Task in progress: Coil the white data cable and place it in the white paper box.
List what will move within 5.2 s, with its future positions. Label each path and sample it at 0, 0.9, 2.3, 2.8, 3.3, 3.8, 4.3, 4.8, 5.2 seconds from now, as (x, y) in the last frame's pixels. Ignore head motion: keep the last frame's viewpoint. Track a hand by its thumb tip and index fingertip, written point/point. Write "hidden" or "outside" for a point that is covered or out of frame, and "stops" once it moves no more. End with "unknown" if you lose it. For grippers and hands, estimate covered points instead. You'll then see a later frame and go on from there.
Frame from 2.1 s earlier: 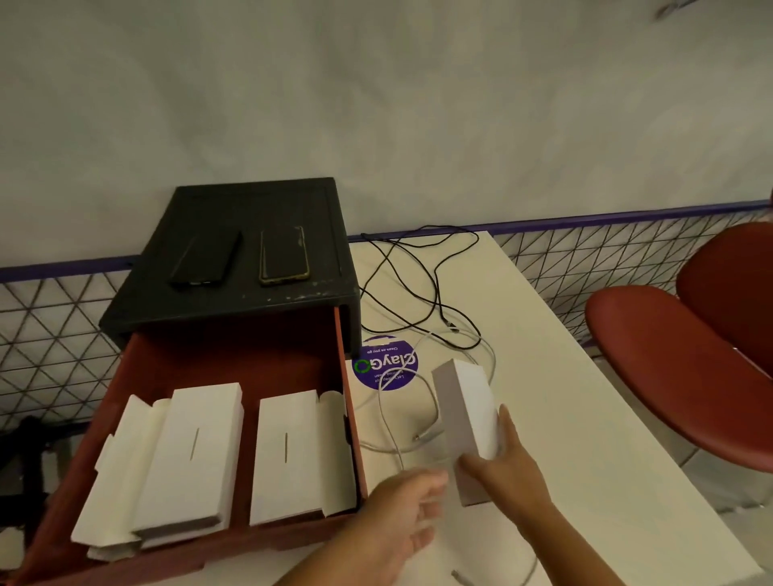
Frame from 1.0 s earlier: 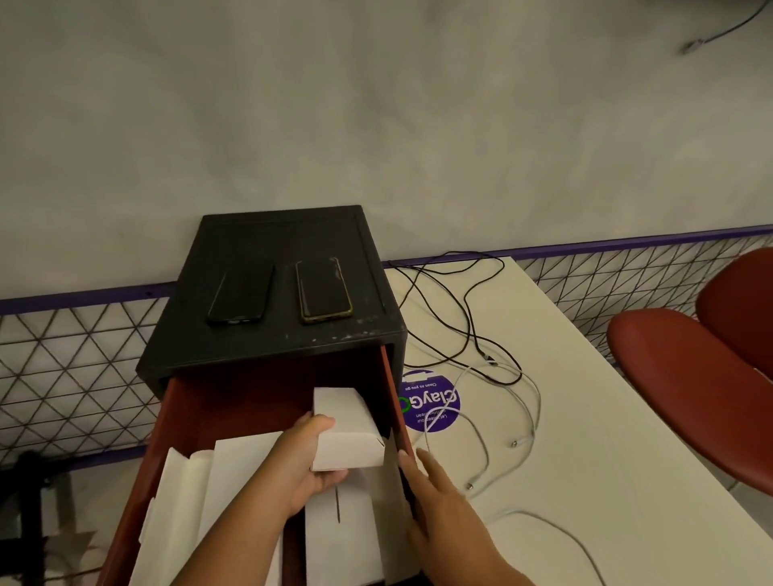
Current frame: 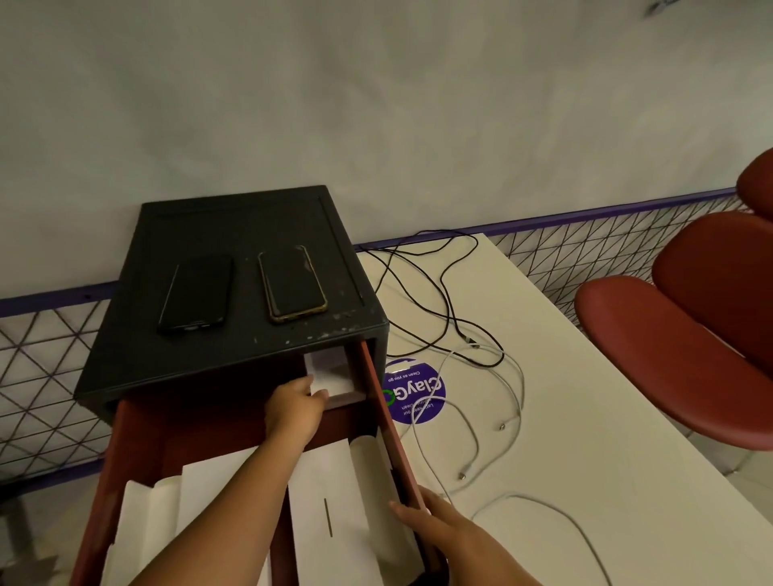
red plastic drawer: (256, 486) (259, 501) (217, 433) hidden hidden hidden hidden hidden hidden
white data cable: (550, 506) (550, 506) hidden (476, 509) (459, 506) (528, 273) (419, 315) (439, 247) (363, 241)
left hand: (323, 389)/(311, 373) (343, 421)/(348, 403) (305, 523)/(304, 491) (326, 563)/(333, 552) (342, 531)/(338, 538) (328, 460)/(342, 492) (334, 299)/(366, 275) (525, 219)/(587, 246) (412, 112)/(453, 50)
right hand: (380, 502)/(392, 481) (418, 571)/(413, 560) (350, 379)/(356, 361) outside (446, 465)/(437, 467) (701, 237)/(713, 250) (565, 362)/(546, 355) (462, 289)/(464, 219) (404, 359)/(360, 324)

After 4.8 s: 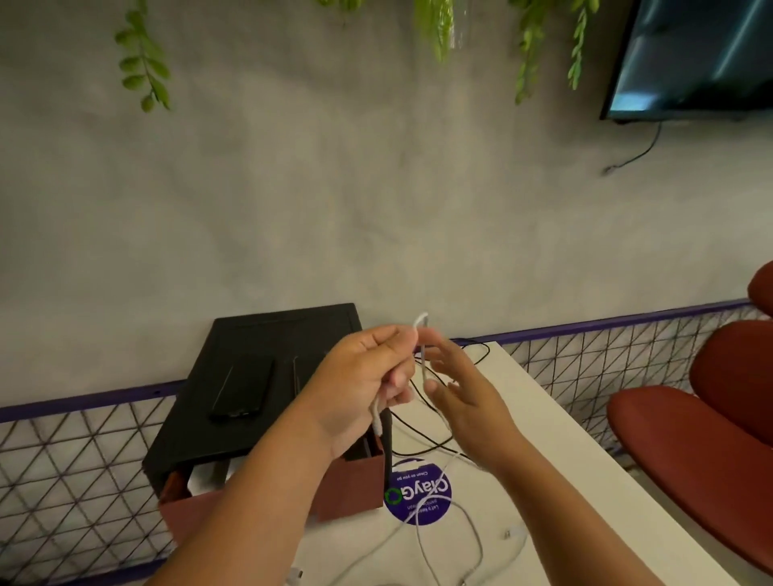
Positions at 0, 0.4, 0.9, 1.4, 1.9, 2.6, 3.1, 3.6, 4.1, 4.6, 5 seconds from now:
white data cable: (422, 350) (361, 342) (415, 359) (434, 362) (413, 347) (417, 346) (426, 354) (384, 344) (413, 369) (437, 396) (431, 411)
left hand: (417, 330)/(450, 344) (361, 281)/(380, 254) (414, 346)/(442, 364) (425, 384)/(434, 375) (381, 332)/(405, 330) (380, 329)/(405, 318) (393, 368)/(427, 357) (357, 309)/(419, 296) (424, 367)/(445, 345) (435, 366)/(446, 393) (431, 360)/(441, 397)
right hand: (421, 378)/(418, 330) (374, 425)/(347, 400) (423, 339)/(419, 320) (454, 310)/(437, 319) (446, 327)/(429, 332) (445, 321)/(427, 323) (441, 312)/(426, 317) (447, 347)/(430, 354) (429, 412)/(418, 427) (440, 355)/(416, 357) (430, 346)/(416, 371)

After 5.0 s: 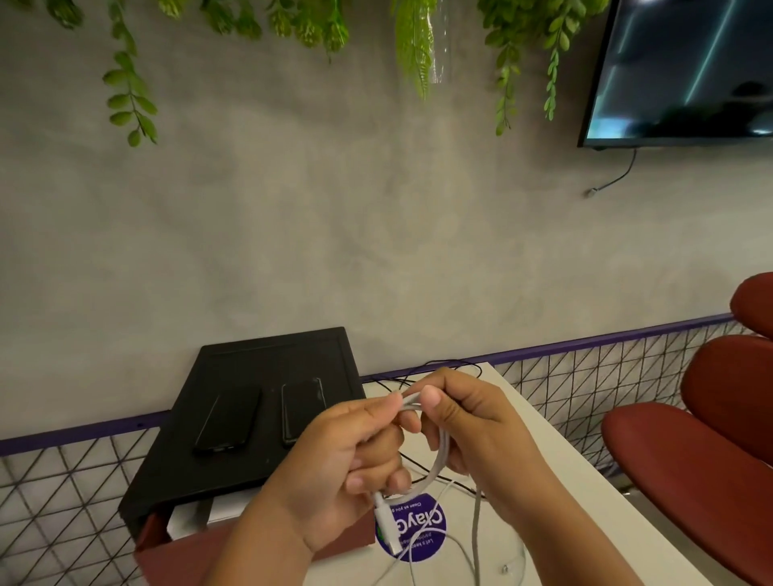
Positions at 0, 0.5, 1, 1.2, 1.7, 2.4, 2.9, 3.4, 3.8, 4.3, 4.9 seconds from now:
white data cable: (417, 449) (375, 387) (403, 401) (419, 428) (409, 446) (360, 383) (403, 441) (406, 437) (403, 421) (393, 420) (413, 429)
left hand: (415, 398)/(425, 437) (338, 360)/(377, 352) (424, 415)/(432, 392) (435, 432)/(455, 444) (409, 425)/(407, 444) (346, 366)/(381, 344) (407, 426)/(429, 440) (371, 405)/(405, 441) (408, 407)/(417, 425) (356, 377)/(379, 437) (407, 391)/(430, 428)
right hand: (414, 383)/(399, 410) (415, 433)/(391, 439) (400, 452)/(404, 469) (399, 432)/(410, 391) (420, 397)/(422, 429) (391, 464)/(371, 413) (416, 513)/(376, 492) (436, 401)/(409, 393) (412, 401)/(397, 376) (392, 420)/(400, 398) (395, 439)/(401, 418)

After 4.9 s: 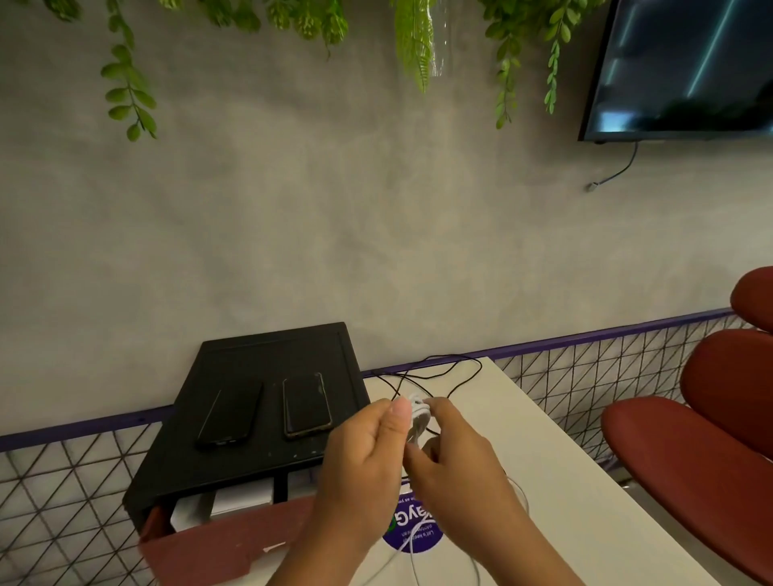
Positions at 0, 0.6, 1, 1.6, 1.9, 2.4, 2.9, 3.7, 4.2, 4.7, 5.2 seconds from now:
white data cable: (414, 420) (403, 426) (401, 416) (411, 425) (409, 441) outside outside outside outside outside (469, 544)
left hand: (408, 383)/(431, 420) (399, 389)/(363, 427) (381, 376)/(379, 421) (388, 398)/(410, 424) (383, 410)/(404, 437) (445, 572)/(443, 557) outside outside outside (479, 583)/outside (428, 496)/(453, 514)
right hand: (396, 431)/(402, 410) (431, 418)/(433, 421) (398, 444)/(385, 430) (429, 466)/(417, 447) (411, 435)/(409, 425) (477, 583)/(476, 575) outside outside outside (521, 556)/outside (512, 476)/(502, 501)

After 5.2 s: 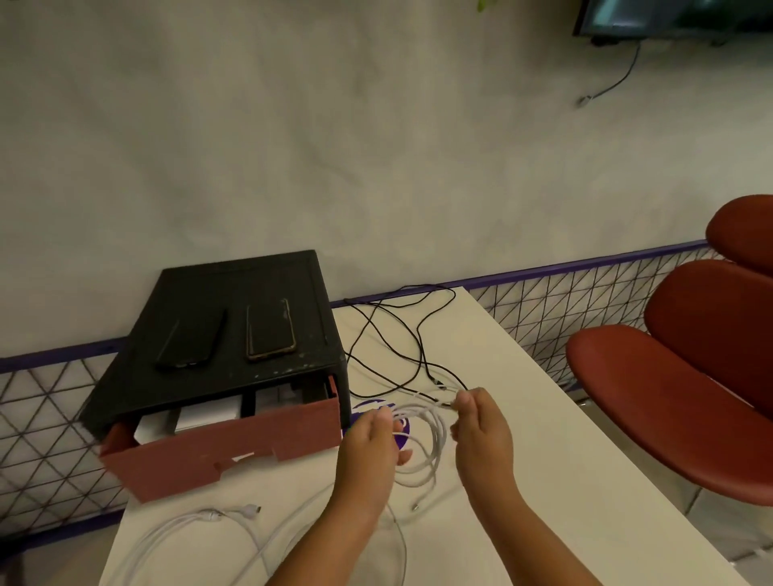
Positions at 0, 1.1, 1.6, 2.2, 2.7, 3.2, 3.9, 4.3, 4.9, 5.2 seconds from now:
white data cable: (417, 447) (406, 405) (418, 408) (403, 414) (396, 412) (394, 438) (430, 419) (439, 410) (416, 423) (422, 419)
left hand: (380, 407)/(403, 422) (380, 381)/(414, 349) (398, 381)/(429, 365) (396, 389)/(396, 334) (382, 396)/(368, 319) (375, 409)/(380, 374) (366, 399)/(379, 366) (358, 376)/(361, 404) (327, 337)/(353, 303) (387, 363)/(407, 319)
right hand: (463, 387)/(450, 409) (410, 371)/(403, 383) (416, 369)/(427, 375) (412, 380)/(401, 383) (420, 368)/(443, 309) (433, 390)/(461, 371) (422, 364)/(439, 398) (464, 344)/(463, 379) (394, 432)/(420, 451) (402, 470)/(410, 476)

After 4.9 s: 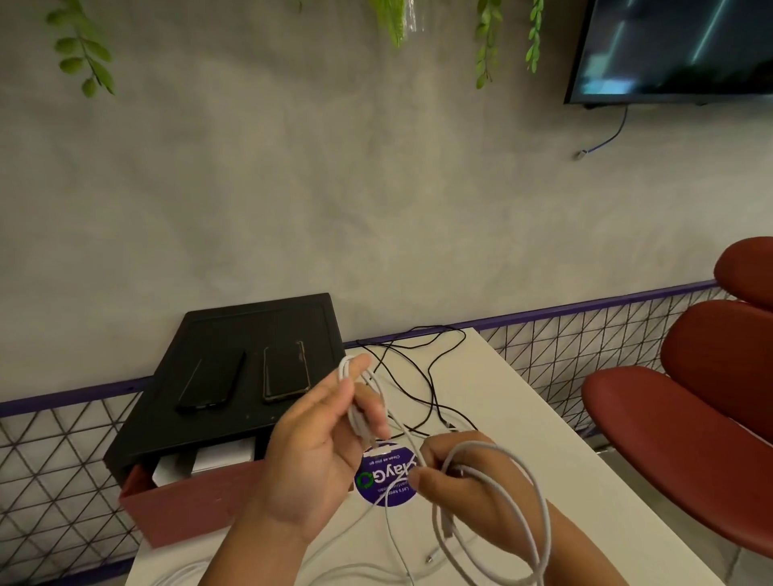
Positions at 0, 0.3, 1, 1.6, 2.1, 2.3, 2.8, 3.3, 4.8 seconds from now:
white data cable: (429, 465) (434, 461) (441, 416) (348, 384) (389, 411) (420, 437) (395, 391) (407, 413) (396, 384)
left hand: (346, 382)/(369, 350) (401, 406)/(419, 365) (404, 437)/(412, 472) (314, 370)/(346, 332) (409, 415)/(418, 374) (427, 425)/(447, 426) (350, 393)/(337, 433) (363, 372)/(386, 414) (371, 392)/(387, 360)
right hand: (408, 474)/(432, 494) (415, 511)/(423, 518) (528, 390)/(557, 412) (411, 465)/(429, 508) (414, 526)/(430, 554) (459, 461)/(466, 491) (503, 395)/(487, 388) (440, 390)/(421, 403) (466, 412)/(448, 384)

